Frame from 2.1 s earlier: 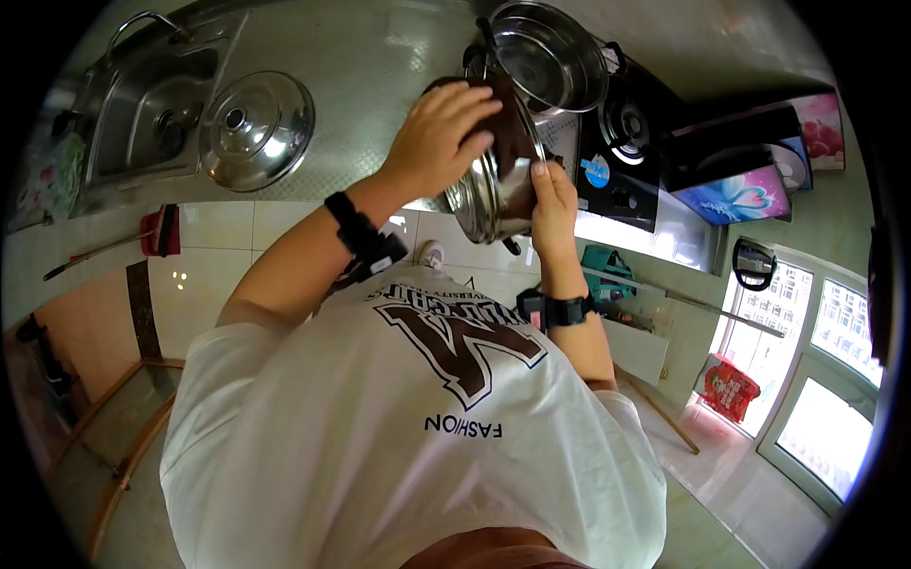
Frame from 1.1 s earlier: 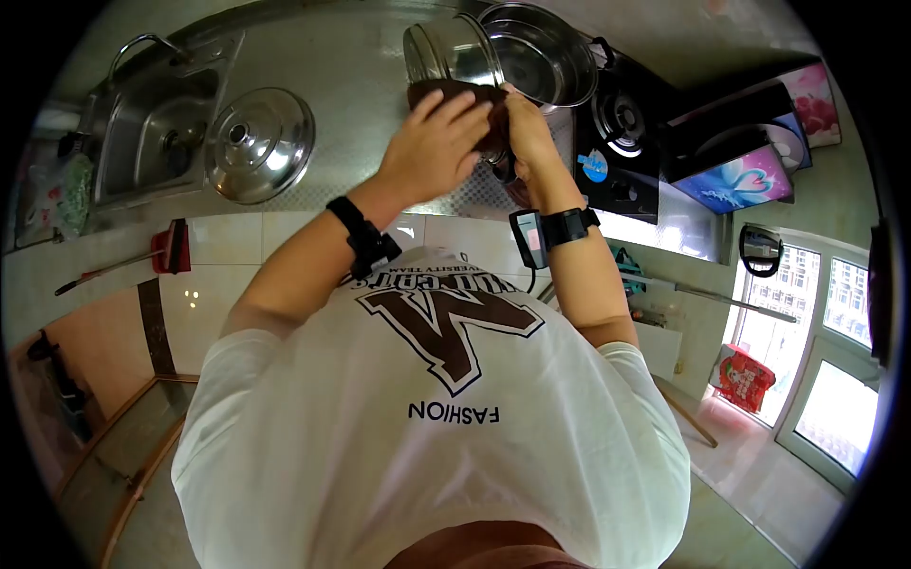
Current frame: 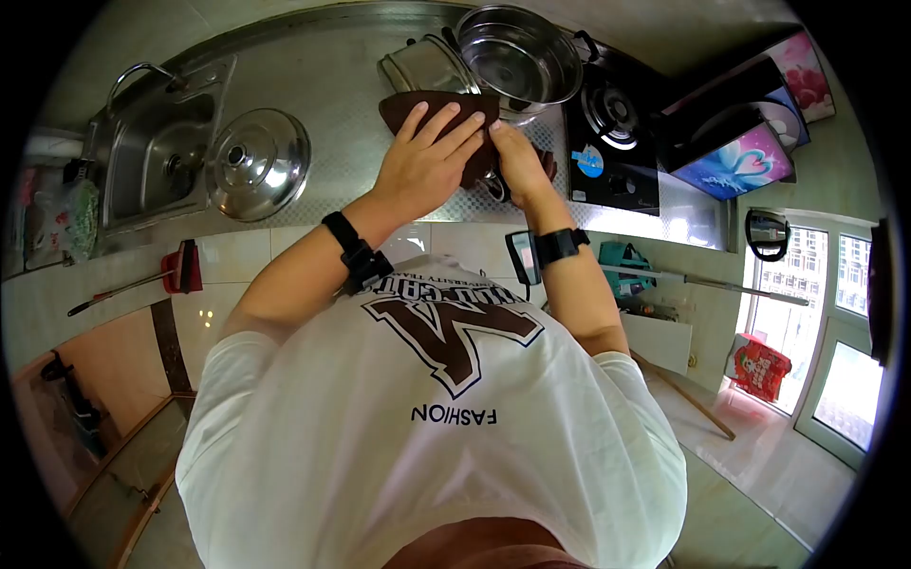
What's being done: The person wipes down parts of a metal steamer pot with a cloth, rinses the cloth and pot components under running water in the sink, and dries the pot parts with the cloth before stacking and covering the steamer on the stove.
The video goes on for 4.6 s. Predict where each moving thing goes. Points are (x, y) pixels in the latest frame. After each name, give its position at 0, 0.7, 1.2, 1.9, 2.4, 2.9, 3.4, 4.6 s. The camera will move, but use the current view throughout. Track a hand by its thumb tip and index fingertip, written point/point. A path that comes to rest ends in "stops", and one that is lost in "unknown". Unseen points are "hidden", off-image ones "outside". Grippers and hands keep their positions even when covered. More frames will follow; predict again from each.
perforated steel steamer tier: (434, 83) (436, 89) (404, 124) (424, 104) (431, 97) (443, 99) (441, 138) (449, 154)
brown cloth: (441, 121) (449, 116) (367, 86) (387, 72) (442, 137) (439, 114) (394, 96) (412, 113)
left hand: (460, 155)/(483, 129) (449, 134)/(471, 104) (364, 105)/(353, 78) (402, 86)/(384, 58) (445, 187)/(444, 143) (442, 143)/(429, 95) (401, 72)/(423, 80) (392, 112)/(386, 93)
right hand: (495, 122)/(474, 125) (500, 153)/(481, 166) (440, 113)/(426, 126) (464, 126)/(444, 134) (486, 97)/(461, 112) (498, 98)/(480, 122) (489, 116)/(482, 140) (455, 116)/(463, 133)

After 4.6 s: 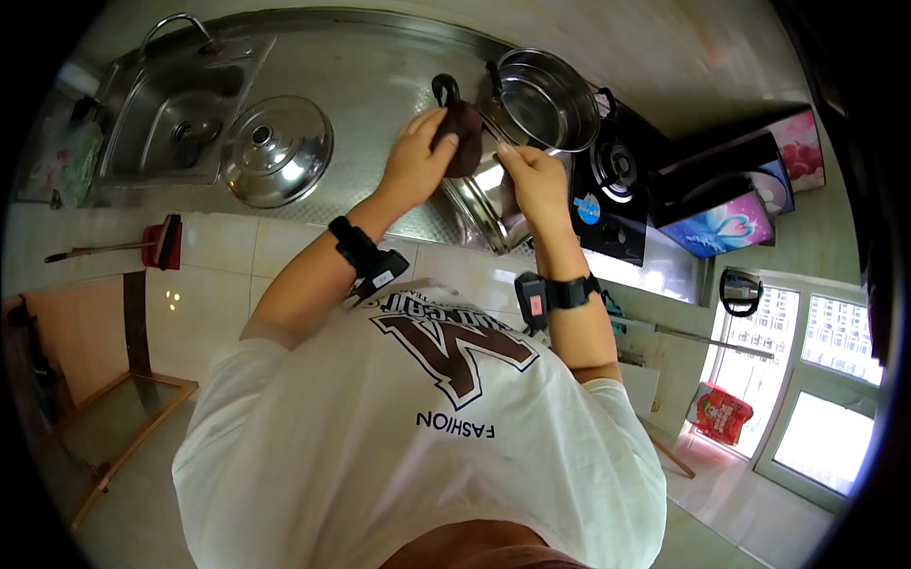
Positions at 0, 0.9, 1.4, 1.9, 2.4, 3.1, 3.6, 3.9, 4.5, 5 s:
perforated steel steamer tier: (487, 182) (471, 94) (423, 158) (426, 174) (428, 176) (439, 185) (428, 173) (461, 170) (451, 184) (455, 184)
brown cloth: (460, 137) (435, 183) (341, 207) (317, 196) (363, 204) (297, 171) (483, 147) (423, 130) (428, 116) (467, 207)
left hand: (443, 131)/(438, 112) (410, 113)/(448, 119) (331, 171)/(340, 172) (301, 175)/(310, 173) (368, 186)/(352, 175) (293, 142)/(294, 138) (460, 194)/(487, 179) (415, 168)/(422, 143) (429, 113)/(434, 109) (446, 237)/(458, 233)
right hand: (501, 149)/(502, 166) (485, 154)/(492, 152) (433, 229)/(428, 220) (440, 247)/(430, 234) (466, 216)/(508, 186) (500, 210)/(500, 185) (498, 196)/(516, 152) (529, 197)/(547, 160) (510, 202)/(525, 162) (532, 207)/(544, 158)

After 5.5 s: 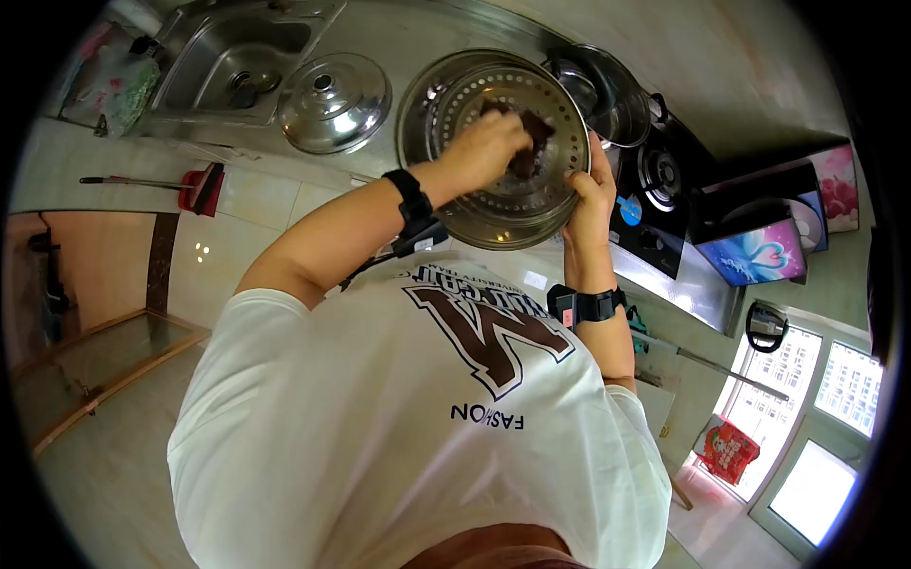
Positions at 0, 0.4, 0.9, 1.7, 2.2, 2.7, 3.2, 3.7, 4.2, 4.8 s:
perforated steel steamer tier: (492, 148) (524, 134) (525, 153) (560, 174) (557, 176) (539, 187) (518, 140) (460, 78) (464, 44) (476, 58)
brown cloth: (524, 135) (522, 139) (554, 216) (547, 182) (571, 219) (515, 178) (267, 205) (207, 164) (260, 118) (260, 118)
left hand: (506, 156)/(525, 146) (512, 130)/(522, 119) (539, 214)/(549, 203) (545, 180)/(552, 177) (564, 226)/(573, 216) (509, 143)/(539, 148) (246, 185)/(265, 186) (193, 157)/(197, 147) (222, 108)/(225, 96) (227, 94)/(235, 91)
right hand: (571, 173)/(583, 132) (595, 170)/(602, 131) (600, 186)/(614, 155) (639, 217)/(646, 182) (638, 218)/(647, 185) (607, 214)/(601, 191) (570, 185)/(553, 168) (460, 115)/(447, 111) (460, 60)/(448, 60) (397, 81)/(424, 89)

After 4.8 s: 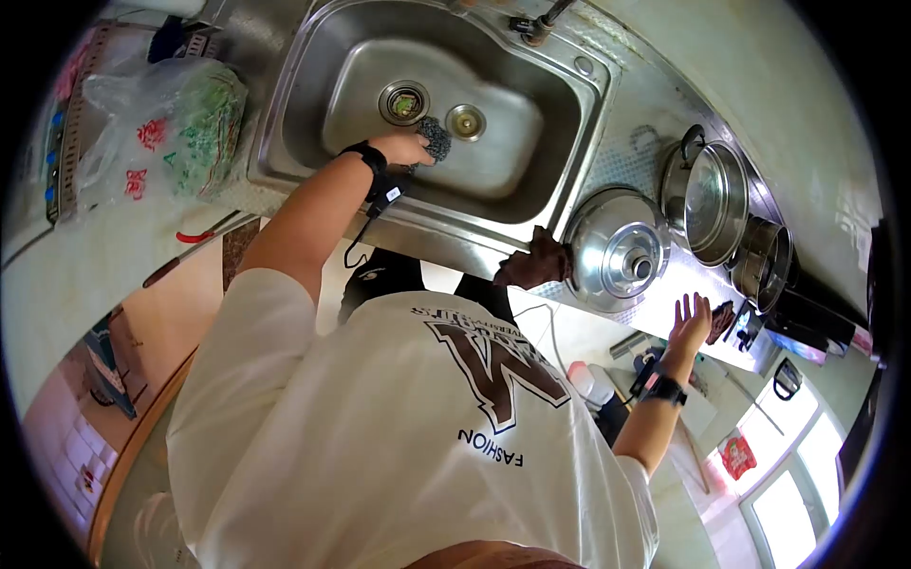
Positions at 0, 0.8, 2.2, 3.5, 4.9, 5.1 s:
steel wool scrubber: (433, 139) (460, 123) (502, 163) stops
faucet handle: (522, 24) (522, 24) (495, 22) (496, 22) (505, 23) (510, 24)
left hand: (431, 163)/(426, 143) (425, 125)/(437, 128) (507, 13)/(518, 27) (509, 15)/(508, 14) (515, 13)/(519, 20) (519, 16)/(523, 21)
right hand: (698, 299)/(702, 294) (519, 258)/(531, 228) (551, 239)/(568, 216) stops

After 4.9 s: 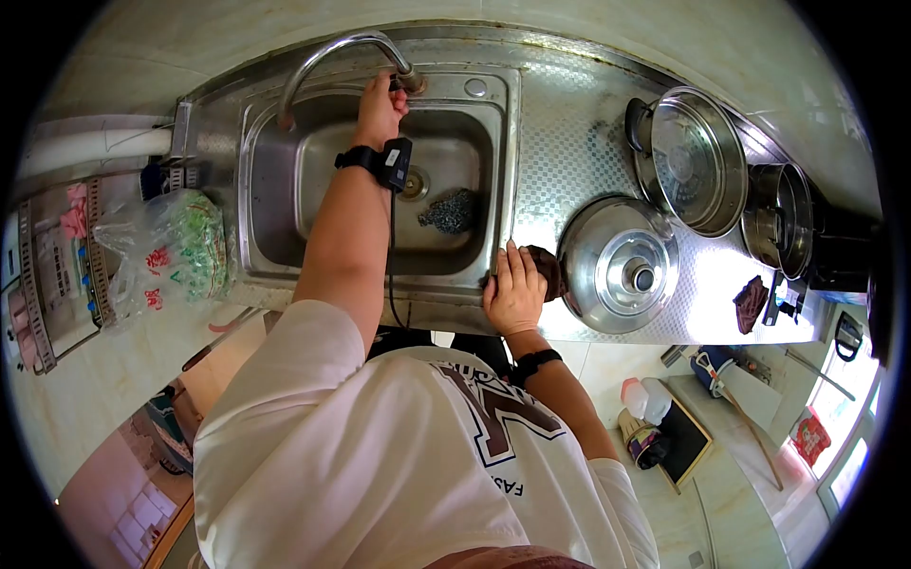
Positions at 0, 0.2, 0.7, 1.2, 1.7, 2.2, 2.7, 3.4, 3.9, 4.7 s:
brown cloth: (535, 272) (535, 272) (535, 272) (535, 272) (535, 272) (535, 272) (535, 272) (535, 272) (526, 283) (385, 268)
left hand: (386, 71)/(397, 74) (388, 73)/(398, 75) (398, 71)/(398, 82) (389, 68)/(398, 76) (386, 71)/(399, 76) (337, 150)/(346, 146) (306, 144)/(328, 134) (326, 210)/(340, 204) (362, 227)/(378, 220) (363, 248)/(384, 243)

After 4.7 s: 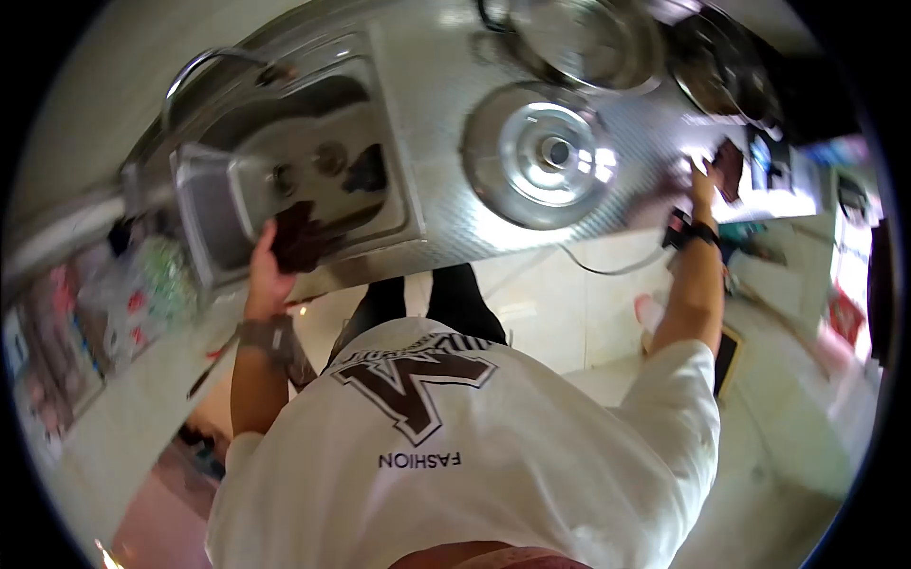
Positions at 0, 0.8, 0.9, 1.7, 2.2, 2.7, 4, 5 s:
brown cloth: (300, 236) (260, 205) (253, 194) (237, 191) hidden hidden hidden (233, 175)
brown cloth: (727, 168) (671, 160) (593, 115) (227, 173) hidden hidden hidden (242, 154)
left hand: (271, 223)/(291, 213) (233, 206)/(253, 191) (226, 196)/(245, 180) (216, 193)/(225, 176) (214, 170)/(217, 154) (213, 170)/(219, 152) (203, 167)/(202, 162) (209, 177)/(220, 175)
right hand: (688, 177)/(686, 155) (735, 175)/(719, 145) (668, 138)/(645, 95) (237, 159)/(235, 157) (221, 171)/(220, 177) (227, 153)/(219, 158) (215, 151)/(206, 164) (253, 134)/(248, 143)

